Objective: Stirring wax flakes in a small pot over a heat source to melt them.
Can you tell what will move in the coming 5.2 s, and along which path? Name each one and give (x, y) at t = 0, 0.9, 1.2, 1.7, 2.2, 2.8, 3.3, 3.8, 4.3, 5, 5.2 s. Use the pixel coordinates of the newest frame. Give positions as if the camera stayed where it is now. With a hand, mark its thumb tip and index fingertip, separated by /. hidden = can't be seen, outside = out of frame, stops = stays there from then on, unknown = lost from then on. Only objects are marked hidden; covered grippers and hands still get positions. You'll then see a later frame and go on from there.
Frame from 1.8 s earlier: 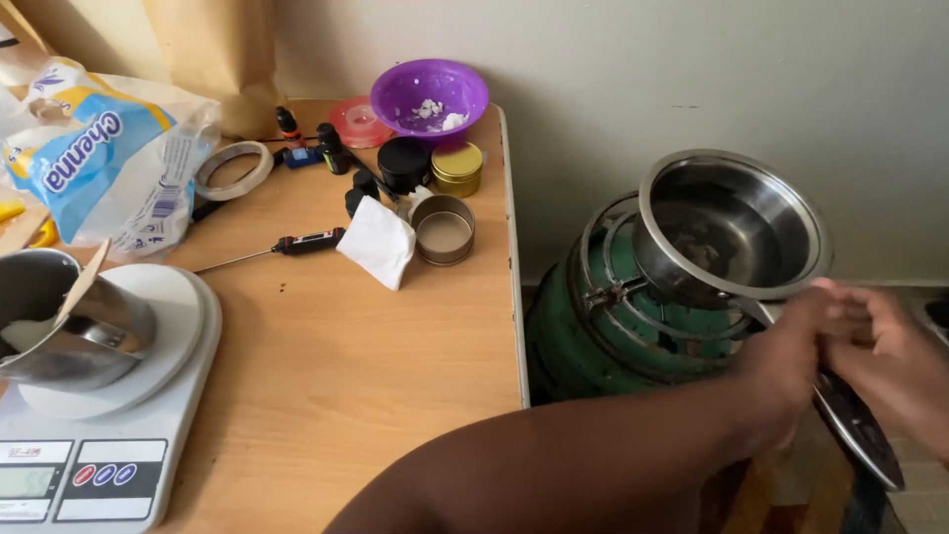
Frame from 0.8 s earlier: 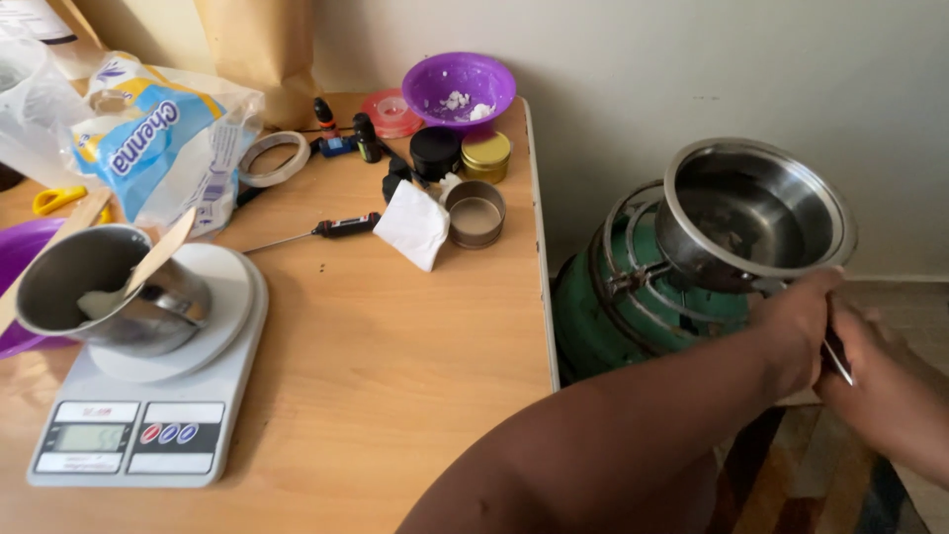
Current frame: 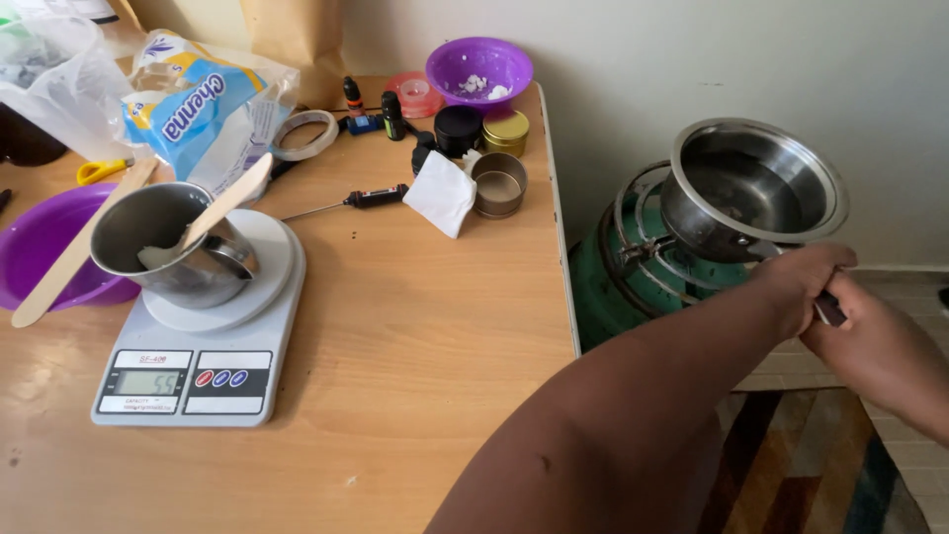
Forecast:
steel saucepan with long handle: (755, 196) (615, 172) (533, 210) (509, 263) (486, 289) (468, 294) (424, 305) stops
small metal cup of wax flakes: (173, 248) (173, 248) (173, 248) (173, 248) (173, 248) (173, 248) (173, 248) (173, 242) (175, 213) (436, 184) (469, 219)
wooden stirring stick: (227, 202) (227, 202) (227, 202) (227, 202) (227, 202) (227, 202) (227, 202) (227, 202) (209, 274) (382, 245) (436, 283)
left hand: (853, 259)/(841, 273) (729, 266)/(728, 263) (640, 309)/(631, 300) (608, 398)/(603, 390) (549, 467)/(544, 464) (484, 441)/(484, 456) (210, 321)/(229, 381) (108, 263)/(125, 270) (111, 240)/(115, 251) (355, 179)/(322, 186) (387, 215)/(389, 224)
right hand: (795, 315)/(802, 282) (675, 338)/(667, 319) (586, 397)/(585, 365) (564, 476)/(558, 442) (533, 533)/(544, 434) outside/(514, 433) (459, 484)/(462, 401) (377, 427)/(357, 408) (425, 416)/(401, 396) (467, 218)/(473, 192) (498, 245)/(491, 219)

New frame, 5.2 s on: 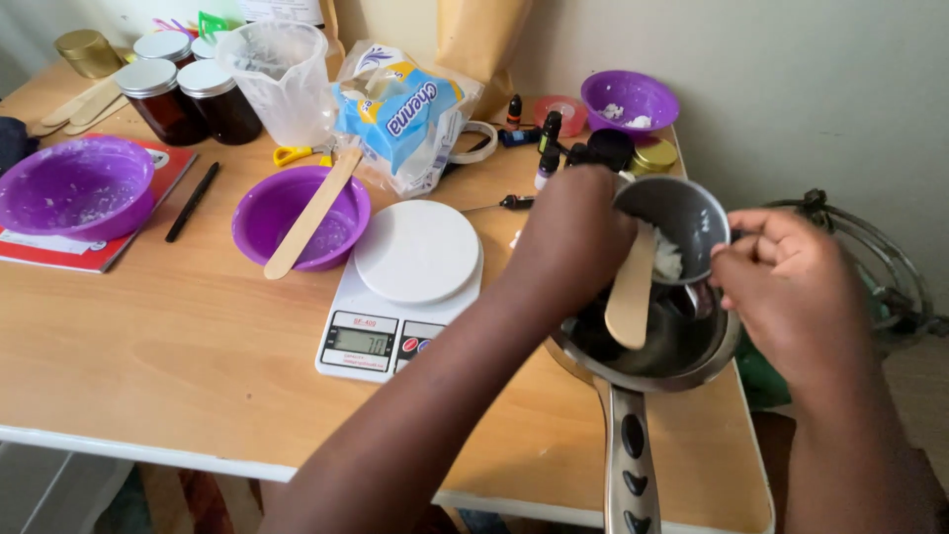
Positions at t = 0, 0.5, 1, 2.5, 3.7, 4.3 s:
small metal cup of wax flakes: (672, 233) (639, 278) (632, 286) (637, 287) (627, 279) (625, 279)
wooden stirring stick: (633, 286) (667, 343) (682, 352) (772, 277) (774, 309) (773, 312)
left hand: (610, 222)/(606, 229) (599, 235)/(583, 253) (585, 251)/(584, 259) (583, 254)/(573, 276) (570, 247)/(568, 272) (566, 245)/(565, 271)
right hand: (721, 257)/(709, 234) (680, 268)/(654, 252) (664, 256)/(648, 240) (803, 261)/(823, 235) (791, 295)/(825, 267) (799, 297)/(825, 263)

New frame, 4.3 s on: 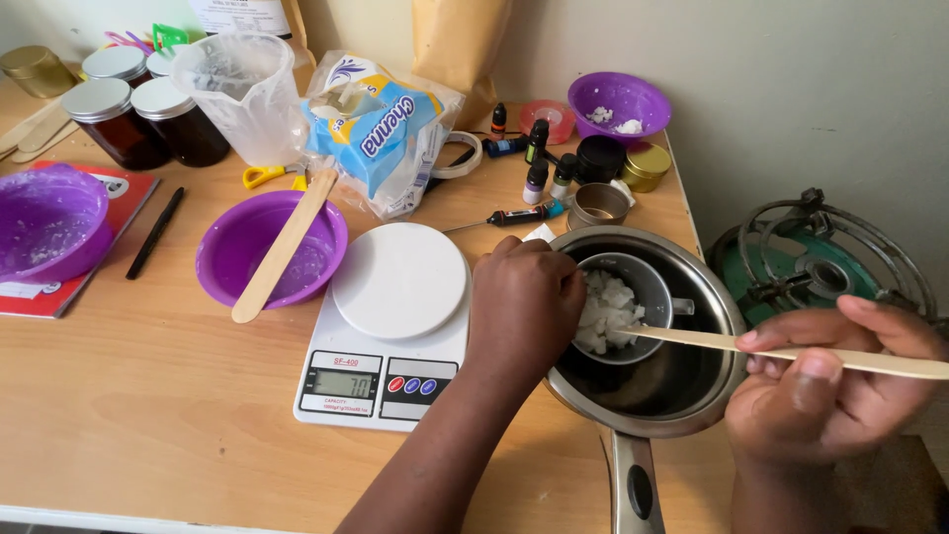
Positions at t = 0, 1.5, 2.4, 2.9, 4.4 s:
wooden stirring stick: (786, 350) (706, 345) (781, 336) (711, 339) (725, 329)
left hand: (557, 274)/(557, 302) (575, 284)/(552, 309) (572, 287)/(556, 309) (571, 283)/(556, 308) (564, 278)/(547, 296)
right hand: (822, 349)/(846, 306) (692, 340)/(712, 324) (862, 336)/(878, 313) (727, 337)/(755, 312) (777, 345)/(735, 314)

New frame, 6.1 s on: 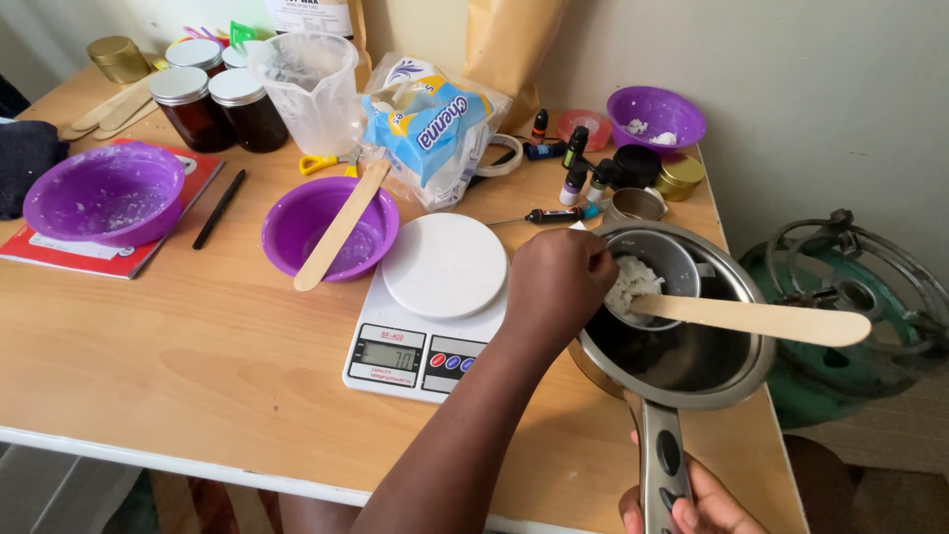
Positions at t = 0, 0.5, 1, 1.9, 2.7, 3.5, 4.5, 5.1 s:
steel saucepan with long handle: (669, 320) (645, 283) (632, 266) stops
small metal cup of wax flakes: (649, 279) (645, 277) (635, 266) (622, 252) (636, 256) (635, 256) (629, 250) (626, 249)
wooden stirring stick: (749, 317) (749, 317) (749, 317) (702, 245) (744, 249) (728, 248) (670, 272) (730, 270)
left hand: (589, 266)/(575, 277) (584, 260)/(571, 273) (573, 255)/(562, 266) (566, 242)/(557, 264) (579, 243)/(565, 267) (579, 244)/(571, 268) (572, 251)/(561, 265) (570, 243)/(561, 265)
right hand: (686, 500)/(639, 433) (685, 442)/(639, 405) (656, 414)/(620, 391) (690, 232)/(707, 214) (781, 238)/(781, 209) (765, 239)/(788, 214) (681, 287)/(667, 277) (762, 277)/(758, 270)

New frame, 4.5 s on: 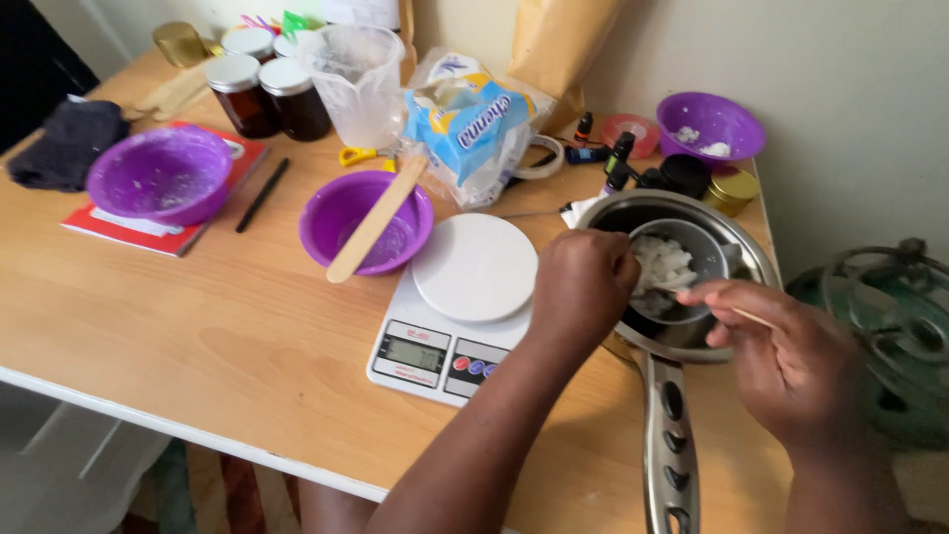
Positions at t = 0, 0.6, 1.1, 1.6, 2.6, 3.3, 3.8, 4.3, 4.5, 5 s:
wooden stirring stick: (727, 307) (799, 312) (750, 296) (789, 306) (726, 315) (750, 299) (798, 284) (735, 303) (743, 305) (788, 299)
right hand: (732, 318)/(718, 305) (828, 318)/(823, 308) (799, 288)/(789, 274) (868, 298)/(835, 294) (752, 305)/(739, 316) (766, 322)/(761, 314) (867, 280)/(872, 262) (758, 294)/(758, 285) (754, 305)/(745, 302) (828, 300)/(835, 295)

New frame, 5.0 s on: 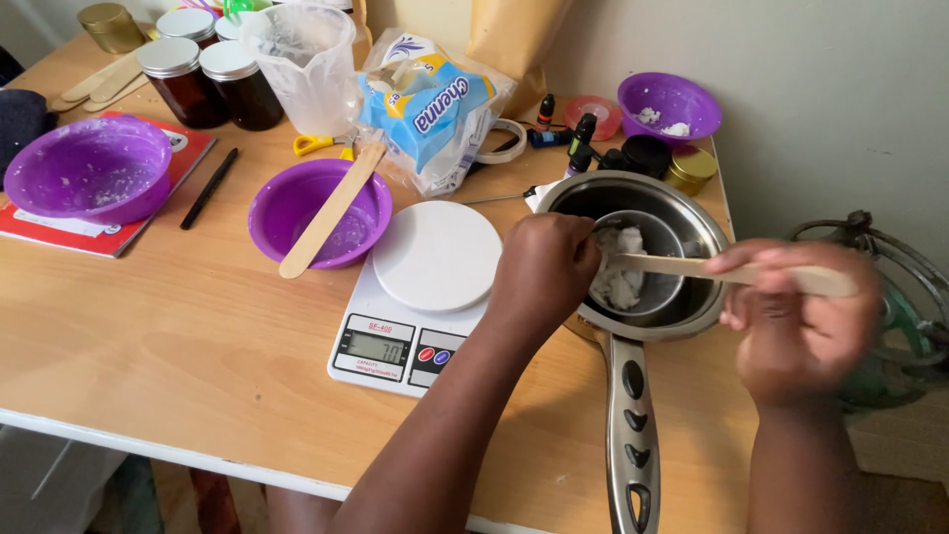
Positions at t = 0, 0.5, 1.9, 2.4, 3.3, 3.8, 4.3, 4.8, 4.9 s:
wooden stirring stick: (731, 271) (696, 271) (760, 259) (718, 257) (684, 270) (683, 286) (736, 263) (736, 258) (718, 256)
right hand: (771, 272)/(778, 266) (732, 261)/(739, 257) (830, 259)/(859, 239) (762, 251)/(779, 254) (715, 259)/(717, 253) (714, 304)/(687, 286) (794, 255)/(811, 250) (787, 261)/(801, 266) (759, 261)/(769, 262)

